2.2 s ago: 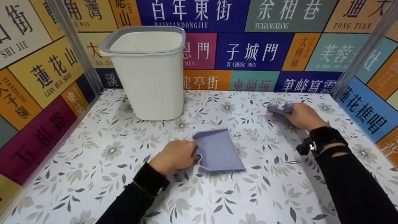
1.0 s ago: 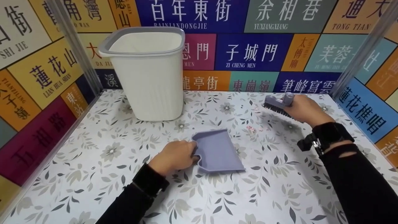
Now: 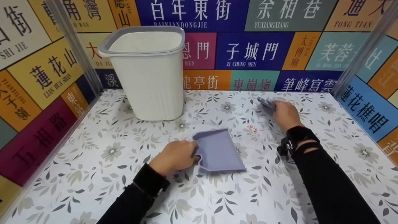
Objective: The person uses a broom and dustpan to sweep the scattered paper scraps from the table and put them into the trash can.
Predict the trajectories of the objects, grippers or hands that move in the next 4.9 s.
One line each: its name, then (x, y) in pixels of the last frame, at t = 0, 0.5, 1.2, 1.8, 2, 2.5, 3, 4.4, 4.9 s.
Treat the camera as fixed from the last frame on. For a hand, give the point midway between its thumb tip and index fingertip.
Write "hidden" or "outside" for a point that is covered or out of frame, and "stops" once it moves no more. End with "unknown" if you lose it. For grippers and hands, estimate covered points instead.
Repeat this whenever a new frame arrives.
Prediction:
purple hand broom with black bristles: (268, 106) (266, 110) (266, 116) (266, 105) (267, 107) (260, 106) (255, 113) (256, 129) (259, 120)
right hand: (280, 108) (277, 112) (273, 116) (275, 104) (277, 107) (273, 109) (267, 113) (265, 130) (265, 117)

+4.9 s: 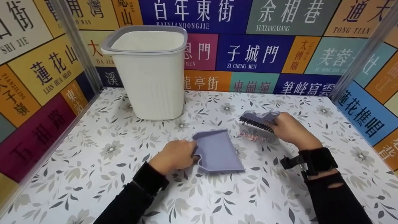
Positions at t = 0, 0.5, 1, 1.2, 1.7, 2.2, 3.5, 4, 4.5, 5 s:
purple hand broom with black bristles: (259, 122) (251, 132) (256, 133) (259, 125) (255, 127) (243, 130) (238, 132) (226, 139) (241, 125) (241, 131)
pink paper scraps: (251, 137) (252, 138) (252, 144) (252, 147) (252, 147) (244, 148) (240, 150) (235, 150) stops
right hand: (265, 119) (258, 132) (265, 129) (267, 122) (263, 132) (252, 136) (249, 139) (236, 142) (251, 129) (247, 138)

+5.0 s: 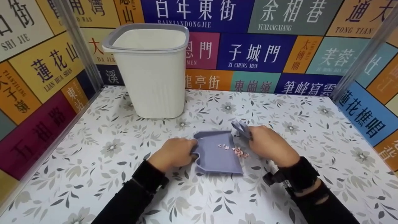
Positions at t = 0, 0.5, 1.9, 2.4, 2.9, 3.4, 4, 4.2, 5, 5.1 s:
purple hand broom with black bristles: (243, 131) (236, 134) (247, 127) (236, 132) (225, 139) (231, 133) (237, 140) (243, 139) (245, 131) (241, 134)
pink paper scraps: (238, 151) (238, 151) (237, 151) (237, 151) (228, 154) (223, 158) stops
right hand: (248, 137) (249, 140) (258, 134) (245, 138) (234, 143) (237, 133) (244, 134) (246, 131) (254, 133) (253, 136)

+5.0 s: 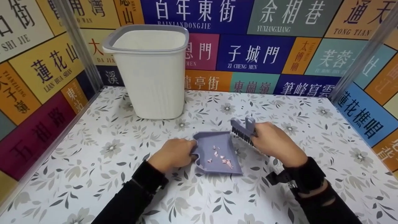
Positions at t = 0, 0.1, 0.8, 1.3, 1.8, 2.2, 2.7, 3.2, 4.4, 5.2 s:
purple dustpan: (216, 153) (216, 153) (216, 153) (216, 153) (216, 153) (216, 154) (216, 154) (216, 154) (213, 151) (195, 128)
purple hand broom with black bristles: (244, 131) (241, 135) (242, 140) (232, 142) (241, 134) (235, 138) (224, 142) (230, 144) (251, 134) (251, 134)
pink paper scraps: (223, 159) (223, 159) (223, 159) (223, 159) (222, 160) (222, 160) (221, 160) (221, 162) (217, 160) (200, 138)
left hand: (199, 152) (199, 152) (198, 152) (199, 152) (197, 152) (198, 152) (198, 152) (198, 152) (196, 149) (175, 131)
right hand: (253, 134) (252, 137) (246, 135) (238, 143) (246, 133) (247, 144) (231, 145) (237, 137) (256, 126) (254, 125)

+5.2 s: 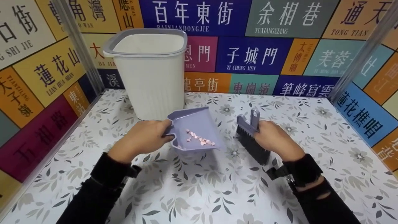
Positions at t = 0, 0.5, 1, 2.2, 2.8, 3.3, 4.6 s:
purple dustpan: (194, 129) (181, 110) (172, 72) (125, 33) (123, 26) (133, 19) (131, 21)
pink paper scraps: (199, 139) (186, 118) (179, 79) (127, 35) (136, 41) (135, 38) hidden
left hand: (175, 133) (158, 113) (148, 74) (102, 35) (102, 30) (107, 13) (103, 12)

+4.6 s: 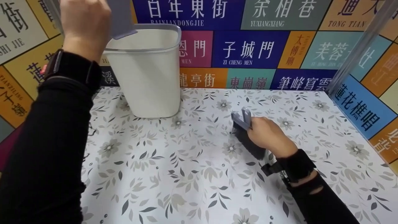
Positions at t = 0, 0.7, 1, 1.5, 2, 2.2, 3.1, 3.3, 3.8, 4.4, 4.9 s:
purple dustpan: (121, 16) (140, 12) (160, 26) (190, 82) (202, 121) (206, 139) (216, 150) (218, 151) (219, 152) (218, 154) (216, 155)
purple hand broom with black bristles: (244, 131) (245, 131) (244, 130) (244, 130) (244, 130) (244, 130) (245, 130) (245, 130) (250, 120) (216, 145) (216, 152)
left hand: (92, 7) (104, 8) (139, 37) (171, 89) (186, 122) (191, 135) (200, 145) (201, 147) (202, 150) (202, 148) (202, 146)
right hand: (254, 126) (253, 126) (254, 126) (253, 125) (254, 126) (254, 126) (253, 125) (252, 125) (254, 118) (226, 144) (228, 151)

